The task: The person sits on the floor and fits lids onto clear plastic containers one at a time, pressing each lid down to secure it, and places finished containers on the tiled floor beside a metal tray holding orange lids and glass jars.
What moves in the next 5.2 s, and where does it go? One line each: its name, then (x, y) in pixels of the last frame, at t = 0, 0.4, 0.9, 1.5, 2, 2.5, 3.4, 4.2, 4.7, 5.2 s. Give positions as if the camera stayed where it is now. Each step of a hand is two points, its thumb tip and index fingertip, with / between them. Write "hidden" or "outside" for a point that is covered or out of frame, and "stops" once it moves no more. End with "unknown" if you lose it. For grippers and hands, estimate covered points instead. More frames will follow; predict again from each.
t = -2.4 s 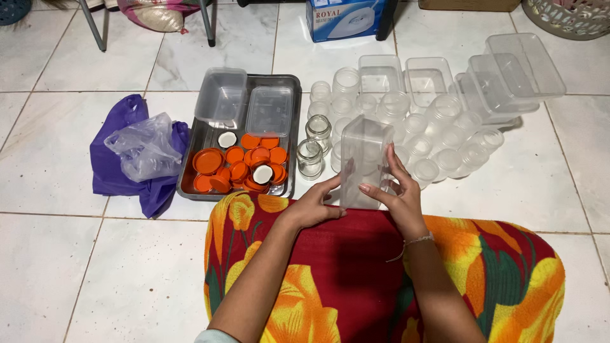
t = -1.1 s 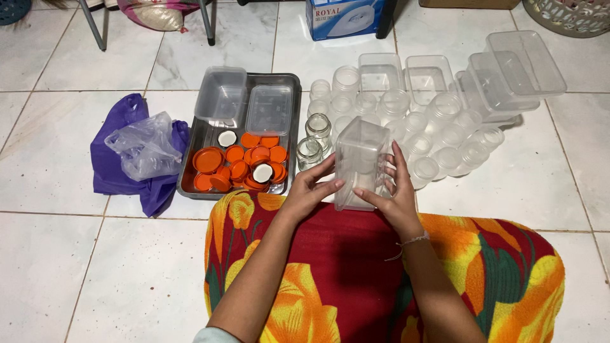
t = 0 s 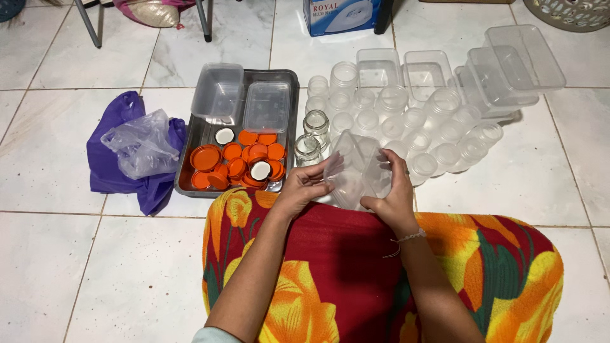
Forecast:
clear rectangular plastic container: (359, 171) (359, 170) (358, 171) (360, 171) (360, 174) (356, 172) (357, 182) (355, 184) (355, 183) (346, 191)
clear rectangular plastic lid: (335, 170) (334, 168) (332, 169) (334, 170) (333, 173) (331, 170) (338, 181) stops
left hand: (331, 189)/(336, 155) (332, 184)/(336, 155) (326, 188)/(336, 159) (330, 193)/(335, 153) (328, 200)/(340, 155) (323, 195)/(337, 155) (329, 203)/(348, 164) (337, 190)/(341, 162) (338, 186)/(340, 160) (328, 170)/(334, 170)
right hand: (363, 200)/(382, 151) (365, 199)/(383, 149) (367, 201)/(381, 150) (369, 201)/(383, 151) (373, 203)/(378, 151) (360, 203)/(381, 146) (358, 208)/(366, 159) (357, 211)/(362, 161) (357, 209)/(362, 158) (351, 212)/(351, 165)

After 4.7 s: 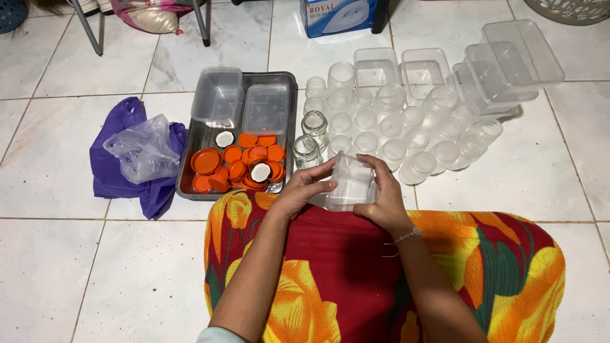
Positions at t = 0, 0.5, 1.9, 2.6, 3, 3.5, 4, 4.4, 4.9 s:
clear rectangular plastic container: (352, 182) (343, 190) (340, 193) (342, 195) (342, 193) (348, 190) (395, 167) (410, 139) (405, 118)
clear rectangular plastic lid: (333, 182) (330, 182) (335, 182) (339, 181) (339, 181) (337, 182) (339, 187) (262, 108) (263, 108)
left hand: (335, 185)/(337, 159) (325, 170)/(331, 170) (319, 165)/(324, 167) (319, 165)/(323, 173) (313, 162)/(319, 165) (321, 171)/(325, 169) (313, 166)/(317, 167) (247, 137)/(255, 135) (258, 121)/(261, 119)
right hand: (354, 207)/(358, 157) (348, 211)/(346, 164) (346, 214)/(337, 173) (346, 219)/(330, 180) (346, 215)/(336, 177) (345, 214)/(343, 169) (377, 186)/(432, 153) (382, 160)/(453, 142) (381, 133)/(440, 115)

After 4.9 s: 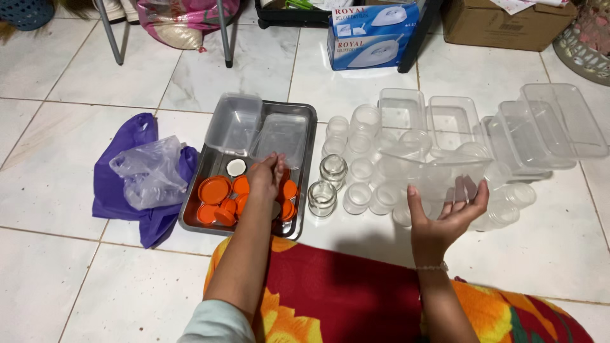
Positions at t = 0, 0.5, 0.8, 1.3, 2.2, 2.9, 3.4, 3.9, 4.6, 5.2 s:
clear rectangular plastic container: (437, 176) (431, 172) (429, 173) (375, 208) (217, 110) (229, 123) stops
clear rectangular plastic lid: (280, 141) (279, 139) (280, 137) (280, 138) (280, 138) (280, 138) (280, 138) (280, 132) (379, 154) (343, 233)
clear rectangular plastic lid: (281, 140) (281, 140) (281, 140) (281, 140) (281, 140) (281, 140) (281, 140) (283, 136) (381, 154) (343, 229)
left hand: (274, 155)/(277, 153) (275, 161)/(278, 161) (272, 160)/(276, 166) (285, 164)/(313, 172) (216, 139)/(218, 143) (227, 144)/(197, 145) (263, 156)/(255, 165) (266, 148)/(265, 157) (324, 187)/(330, 186) (319, 206)/(334, 206)
right hand: (410, 192)/(480, 183) (404, 188)/(472, 180) (410, 190)/(471, 181) (375, 221)/(418, 179) (320, 203)/(348, 160) (324, 200)/(344, 164) (327, 197)/(340, 167) (331, 194)/(345, 165) (417, 171)/(401, 156) (374, 220)/(374, 200)

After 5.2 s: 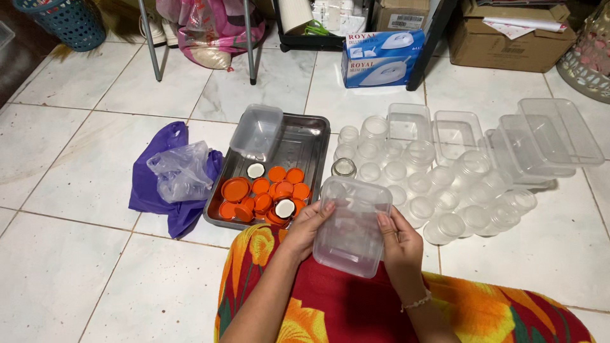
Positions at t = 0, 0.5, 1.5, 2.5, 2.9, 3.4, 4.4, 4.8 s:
clear rectangular plastic lid: (352, 227) (348, 229) (364, 195) (370, 186) (375, 182) (399, 193) (311, 118) (294, 142)
clear rectangular plastic lid: (352, 229) (348, 230) (364, 197) (370, 187) (375, 183) (399, 194) (311, 119) (294, 143)
left hand: (331, 203)/(344, 205) (328, 203)/(341, 202) (331, 204)/(340, 205) (333, 206)/(342, 207) (331, 205)/(340, 199) (356, 226)/(356, 210) (298, 160)/(294, 157) (282, 163)/(280, 161)
right hand: (381, 217)/(381, 201) (355, 234)/(364, 219) (379, 224)/(376, 221) (386, 220)/(383, 214) (390, 218)/(383, 215) (390, 219)/(427, 198) (418, 195)/(436, 172) (414, 187)/(420, 175)

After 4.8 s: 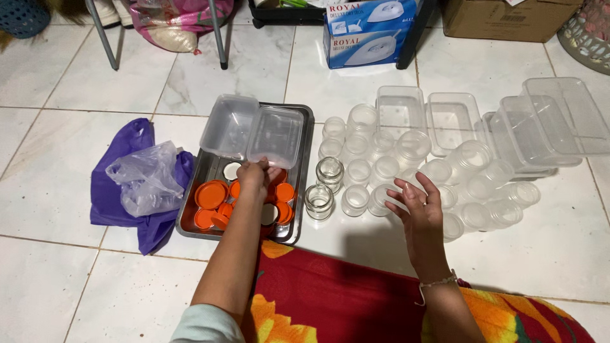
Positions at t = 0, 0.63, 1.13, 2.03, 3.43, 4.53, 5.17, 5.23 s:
clear lidded plastic container: (568, 117) (568, 117) (559, 111) (525, 90) (349, 188) stops
left hand: (264, 160)/(263, 157) (271, 160)/(264, 163) (281, 155)/(281, 151) (330, 154)/(336, 147) (354, 225)/(318, 178) (349, 219)/(319, 184) (357, 222)/(319, 181) (357, 222)/(319, 182)
right hand: (409, 189)/(415, 173) (392, 190)/(395, 179) (521, 146)/(549, 130) (523, 143)/(534, 144) (385, 235)/(379, 225) (385, 231)/(383, 218) (391, 226)/(383, 215) (391, 225)/(383, 214)

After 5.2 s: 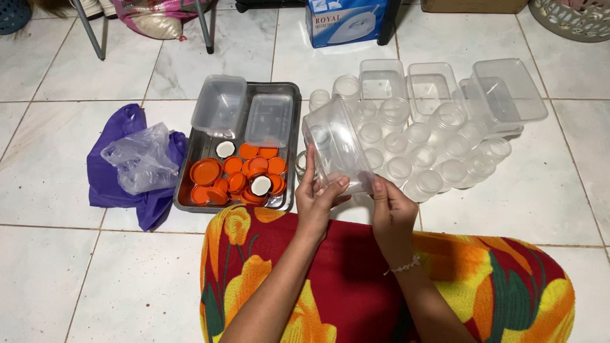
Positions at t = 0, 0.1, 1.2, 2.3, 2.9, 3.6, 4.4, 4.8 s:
clear lidded plastic container: (337, 148) (338, 148) (335, 153) (348, 152) (356, 159) (358, 162) (361, 174) (356, 185)
left hand: (345, 180)/(308, 146) (345, 180)/(309, 147) (328, 175)/(336, 160) (353, 191)/(316, 147) (364, 200)/(324, 148) (366, 200)/(327, 149) (365, 201)/(331, 163) (363, 201)/(329, 169)
right hand: (376, 181)/(369, 173) (376, 180)/(369, 172) (361, 189)/(364, 173) (377, 181)/(376, 170) (386, 178)/(382, 170) (390, 175)/(385, 169) (394, 180)/(393, 174) (383, 182)/(380, 177)

